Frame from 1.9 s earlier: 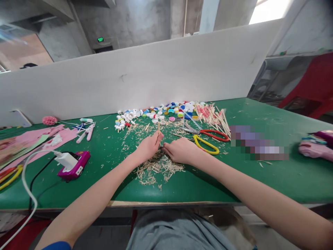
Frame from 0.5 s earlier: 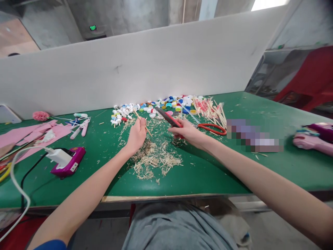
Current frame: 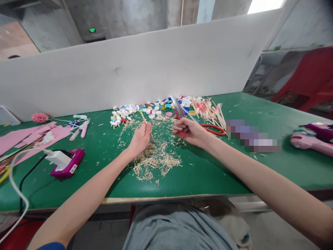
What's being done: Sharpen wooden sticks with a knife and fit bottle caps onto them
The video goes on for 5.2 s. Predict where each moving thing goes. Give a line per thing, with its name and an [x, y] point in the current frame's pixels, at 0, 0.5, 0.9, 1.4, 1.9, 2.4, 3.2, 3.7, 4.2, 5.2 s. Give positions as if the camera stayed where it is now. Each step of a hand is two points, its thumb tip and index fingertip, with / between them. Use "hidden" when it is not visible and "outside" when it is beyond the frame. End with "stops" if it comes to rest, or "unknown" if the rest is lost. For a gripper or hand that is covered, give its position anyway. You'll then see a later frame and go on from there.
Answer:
thin wooden stick: [148, 128] [145, 128] [147, 128] [147, 129] [148, 129] [150, 129] [149, 130] [145, 127] [138, 121] [123, 114]
red utility knife: [180, 118] [175, 126] [172, 137] [169, 138] [170, 140] [171, 144] [170, 146] [171, 139] [162, 150] [154, 173]
left hand: [150, 123]/[151, 130] [148, 122]/[146, 130] [151, 126]/[149, 128] [148, 120]/[148, 130] [150, 122]/[151, 131] [152, 122]/[151, 131] [150, 122]/[150, 131] [146, 119]/[147, 127] [136, 112]/[139, 121] [118, 106]/[123, 114]
right hand: [174, 117]/[168, 120] [176, 128]/[174, 129] [171, 139]/[164, 135] [171, 141]/[161, 136] [173, 144]/[162, 139] [172, 146]/[161, 142] [173, 148]/[162, 144] [175, 142]/[165, 138] [165, 154]/[158, 150] [160, 170]/[152, 170]

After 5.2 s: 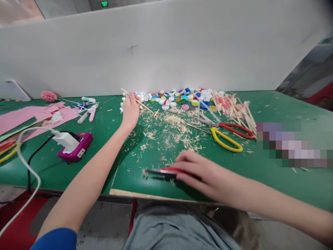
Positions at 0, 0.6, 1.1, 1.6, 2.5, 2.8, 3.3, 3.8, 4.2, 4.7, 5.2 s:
thin wooden stick: [137, 101] [142, 103] [161, 118] [161, 118] [160, 118] [163, 121] stops
red utility knife: [172, 173] [191, 123] [190, 133] [202, 123] [194, 128] [186, 133] [186, 139] [183, 138] [185, 141] [184, 141] [185, 139]
left hand: [133, 91]/[138, 101] [141, 90]/[144, 104] [164, 107]/[161, 118] [165, 109]/[161, 120] [164, 109]/[161, 119] [166, 111]/[163, 122] [166, 112]/[164, 122] [165, 111]/[163, 121] [169, 111]/[164, 122] stops
right hand: [180, 172]/[168, 169] [192, 124]/[187, 123] [196, 132]/[187, 127] [203, 123]/[196, 119] [198, 131]/[188, 123] [190, 137]/[178, 130] [190, 142]/[178, 135] [186, 141]/[174, 133] [186, 144]/[173, 137] [186, 144]/[174, 137] [187, 142]/[175, 134]

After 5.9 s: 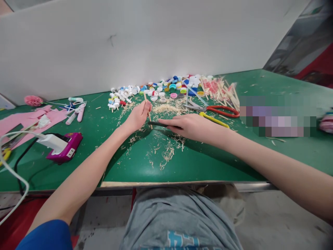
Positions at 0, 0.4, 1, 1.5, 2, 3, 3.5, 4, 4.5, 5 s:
red utility knife: [170, 126] [169, 126] [169, 129] [170, 128] [170, 129] hidden hidden [173, 166] [167, 126] [166, 128]

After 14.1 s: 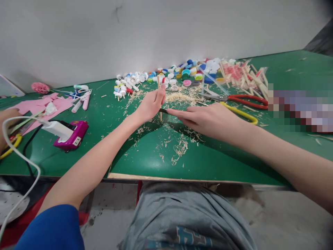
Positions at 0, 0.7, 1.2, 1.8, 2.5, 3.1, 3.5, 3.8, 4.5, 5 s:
thin wooden stick: [160, 98] [158, 99] [159, 98] [160, 97] [158, 99] [157, 101] [156, 89] [166, 97] [184, 100] [185, 108]
red utility knife: [180, 115] [177, 114] [178, 122] [180, 118] [179, 116] [183, 117] [194, 109] [217, 89] [208, 96] [209, 97]
left hand: [168, 83]/[161, 104] [164, 82]/[159, 102] [164, 84]/[160, 103] [163, 82]/[159, 103] [161, 81]/[159, 103] [161, 84]/[160, 102] [164, 81]/[166, 91] [177, 95]/[180, 94] [192, 106]/[197, 93] [192, 106]/[186, 97]
right hand: [182, 118]/[168, 111] [180, 118]/[166, 111] [181, 123]/[165, 117] [183, 121]/[168, 116] [184, 120]/[168, 114] [184, 118]/[170, 109] [188, 114]/[192, 110] [204, 91]/[208, 93] [198, 95]/[195, 92] [202, 91]/[196, 99]

